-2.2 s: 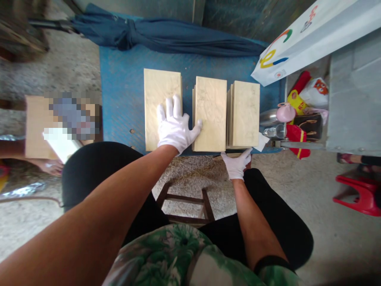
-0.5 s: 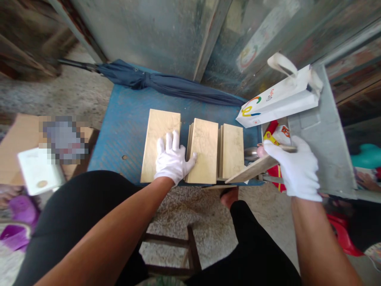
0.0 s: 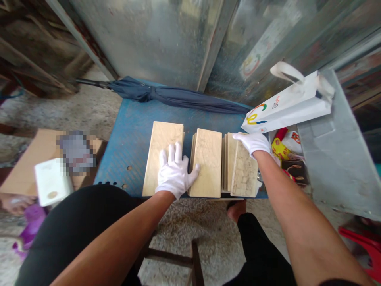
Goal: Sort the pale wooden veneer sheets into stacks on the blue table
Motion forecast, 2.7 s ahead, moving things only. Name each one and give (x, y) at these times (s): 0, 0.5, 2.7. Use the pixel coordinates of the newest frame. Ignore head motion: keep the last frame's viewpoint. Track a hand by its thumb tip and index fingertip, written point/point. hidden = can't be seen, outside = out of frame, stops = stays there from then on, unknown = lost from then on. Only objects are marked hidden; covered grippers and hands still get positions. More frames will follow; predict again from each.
right hand: (233, 135)/(247, 135) (228, 135)/(243, 138) (222, 200)/(251, 201)

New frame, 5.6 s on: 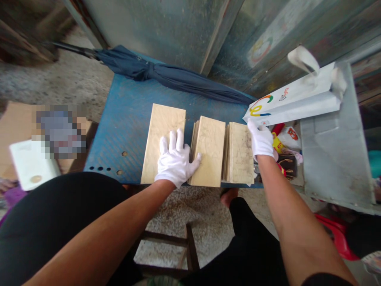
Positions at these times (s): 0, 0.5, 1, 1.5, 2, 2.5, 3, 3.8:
left hand: (200, 156)/(189, 151) (200, 156)/(189, 151) (200, 156)/(188, 151) (200, 156)/(188, 151) (199, 156)/(187, 150) (198, 156)/(185, 148) (198, 158)/(183, 148) (188, 186)/(178, 171)

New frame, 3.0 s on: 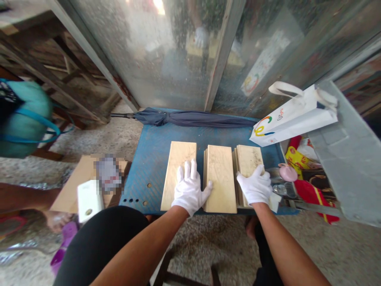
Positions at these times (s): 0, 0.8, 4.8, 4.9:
left hand: (211, 183)/(198, 174) (204, 210)/(195, 196) unknown
right hand: (239, 173)/(264, 166) (279, 212)/(279, 212) (229, 256)/(205, 247) (228, 254)/(206, 244)

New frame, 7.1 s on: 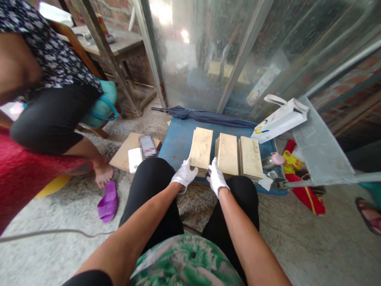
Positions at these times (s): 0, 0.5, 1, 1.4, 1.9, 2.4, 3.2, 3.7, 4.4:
pale wooden veneer sheet: (201, 148) (202, 147) (201, 148) (200, 156) (200, 163) (200, 167) (198, 177) (197, 181) (196, 184)
left hand: (197, 169)/(192, 158) (203, 170)/(195, 160) (199, 175)/(195, 163) (197, 179)/(195, 174) (189, 173)/(191, 172) (188, 179)/(189, 182) (193, 179)/(195, 172) (192, 175)/(193, 170) (191, 186)/(193, 185)
right hand: (216, 159)/(209, 164) (216, 161)/(209, 163) (217, 158)/(210, 164) (216, 167)/(207, 176) (215, 167)/(209, 169) (212, 166)/(207, 169) (204, 179)/(206, 179) (202, 183)/(203, 182) (200, 186)/(202, 184)

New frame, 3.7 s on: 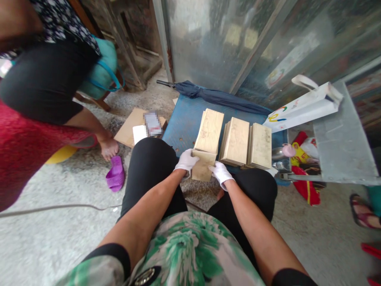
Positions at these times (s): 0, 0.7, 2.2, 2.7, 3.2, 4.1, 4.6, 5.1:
pale wooden veneer sheet: (210, 130) (210, 130) (210, 130) (210, 130) (211, 130) (209, 133) (208, 147) (205, 151)
left hand: (197, 159)/(199, 153) (195, 169)/(197, 168) (196, 165)/(194, 161) (193, 155)/(188, 149) unknown

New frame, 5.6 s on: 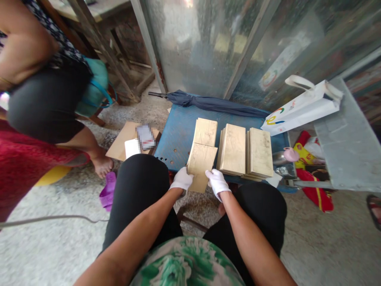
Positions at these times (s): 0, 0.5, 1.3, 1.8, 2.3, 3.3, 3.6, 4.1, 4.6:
pale wooden veneer sheet: (201, 167) (197, 174) (199, 176) (199, 175) (198, 185) (198, 185) (198, 185) (198, 185) hidden
pale wooden veneer sheet: (206, 132) (206, 132) (206, 132) (206, 132) (206, 132) (203, 147) (202, 160) stops
left hand: (192, 175)/(191, 172) (189, 165)/(191, 161) (190, 176)/(193, 175) (190, 175)/(192, 175) (187, 164)/(188, 164) (197, 173)/(196, 168) (195, 180)/(194, 179) (190, 173)/(190, 170) (187, 181)/(188, 178)
right hand: (206, 171)/(209, 176) (204, 178)/(204, 178) (204, 180)/(203, 179) (204, 181)/(204, 179) (211, 170)/(210, 171) (208, 172)/(208, 171) (207, 176)/(208, 183) (205, 170)/(206, 178) (204, 170)/(205, 175)

